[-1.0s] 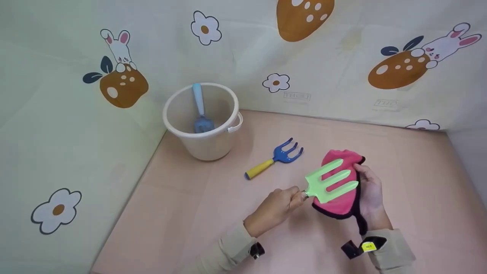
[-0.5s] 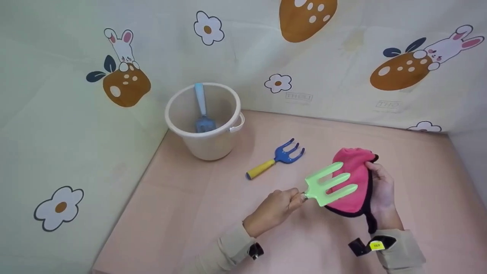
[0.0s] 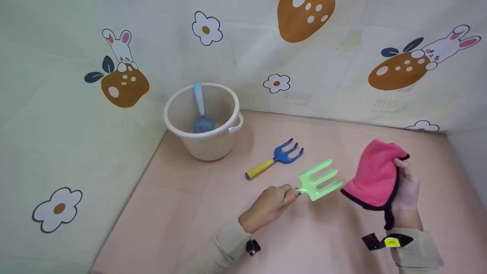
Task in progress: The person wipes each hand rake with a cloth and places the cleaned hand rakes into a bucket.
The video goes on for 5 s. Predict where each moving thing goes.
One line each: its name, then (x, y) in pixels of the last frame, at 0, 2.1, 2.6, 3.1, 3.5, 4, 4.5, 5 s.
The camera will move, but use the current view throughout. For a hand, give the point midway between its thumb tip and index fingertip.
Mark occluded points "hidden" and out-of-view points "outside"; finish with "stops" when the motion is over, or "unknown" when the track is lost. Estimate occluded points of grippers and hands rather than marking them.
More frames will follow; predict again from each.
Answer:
green hand rake with wooden handle: (307, 185) (315, 185) (314, 188) (300, 180) (311, 171) (314, 173) (312, 187) (304, 188)
pink cloth with black trim: (374, 177) hidden (357, 185) (377, 180) (325, 198) (317, 184) (329, 172) (353, 165)

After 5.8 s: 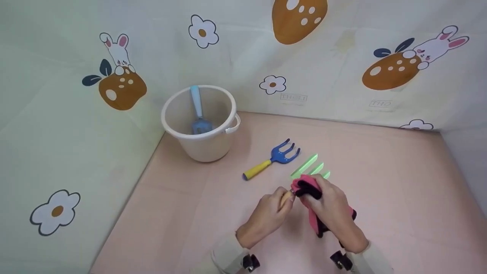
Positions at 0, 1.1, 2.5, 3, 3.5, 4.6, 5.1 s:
green hand rake with wooden handle: (299, 176) (293, 187) (294, 177) (293, 179) (295, 184) (225, 134) (199, 110)
pink cloth with black trim: (309, 192) (343, 176) (309, 188) (312, 186) (326, 184) (339, 210) (341, 211)
left hand: (289, 200) (283, 203) (286, 196) (285, 197) (284, 202) (213, 144) (187, 112)
right hand: (302, 188) (342, 169) (304, 186) (310, 182) (325, 175) (336, 189) (338, 190)

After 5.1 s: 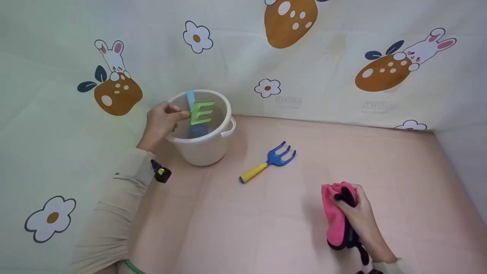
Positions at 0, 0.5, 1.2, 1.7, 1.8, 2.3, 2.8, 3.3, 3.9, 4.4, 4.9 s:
green hand rake with wooden handle: (194, 114) (196, 135) stops
blue hand rake with yellow handle: (271, 160) (271, 160) (271, 160) (271, 160) (271, 160) (271, 160) (282, 157) (301, 164) (300, 172) (298, 178) (295, 178)
pink cloth with black trim: (337, 212) (337, 213) (335, 214) (333, 214) (332, 214) (332, 215) (329, 213) (317, 201) (307, 195) (308, 198) (312, 194)
left hand: (182, 116) (185, 121) (191, 103) (246, 157) (250, 164) (258, 171) (271, 169) (286, 183) (287, 199) stops
right hand: (333, 192) (333, 191) (331, 192) (329, 192) (328, 193) (328, 192) (325, 191) (313, 181) (306, 186) (304, 184) (312, 180)

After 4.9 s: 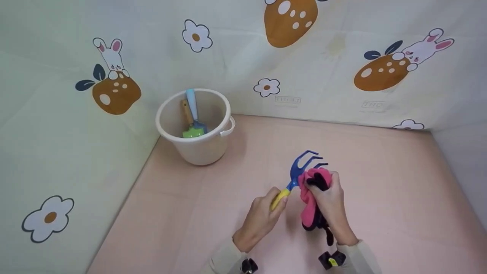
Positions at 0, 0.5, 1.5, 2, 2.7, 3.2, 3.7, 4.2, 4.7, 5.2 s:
blue hand rake with yellow handle: (295, 177) (296, 183) (292, 177) (294, 174) (295, 186) (297, 187) (297, 187) (290, 189) (294, 183) (298, 195)
pink cloth with black trim: (311, 193) (319, 182) (307, 184) (305, 195) (314, 186) (317, 181) (316, 175) (326, 186) (308, 193) (308, 187)
left hand: (284, 200) (286, 205) (281, 200) (284, 201) (284, 206) (285, 208) (286, 208) (278, 208) (284, 210) (286, 214)
right hand: (311, 179) (318, 173) (305, 181) (298, 188) (316, 179) (316, 174) (314, 174) (327, 176) (302, 189) (305, 182)

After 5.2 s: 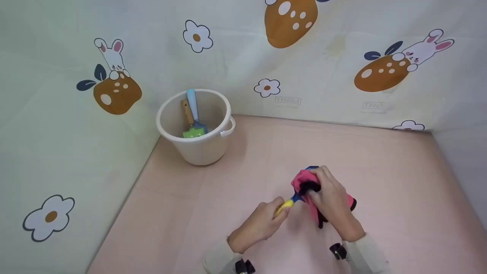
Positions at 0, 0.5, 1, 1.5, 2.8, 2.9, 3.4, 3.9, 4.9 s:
blue hand rake with yellow handle: (298, 195) (299, 196) (299, 196) (291, 195) (301, 172) (302, 173) (302, 174) (301, 176) (302, 181)
pink cloth with black trim: (308, 187) (308, 181) (311, 176) hidden (309, 201) (310, 201) (318, 196) (321, 193) (332, 188)
left hand: (286, 214) (287, 215) (285, 215) (278, 212) (292, 195) (292, 196) (290, 199) (288, 199) (286, 202)

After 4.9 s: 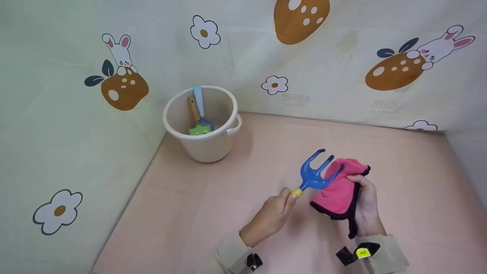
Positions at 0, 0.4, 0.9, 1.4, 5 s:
pink cloth with black trim: (340, 190) (342, 185) (360, 176) (325, 188) (356, 176)
right hand: (344, 174) (347, 166) (367, 157) (332, 167) (365, 162)

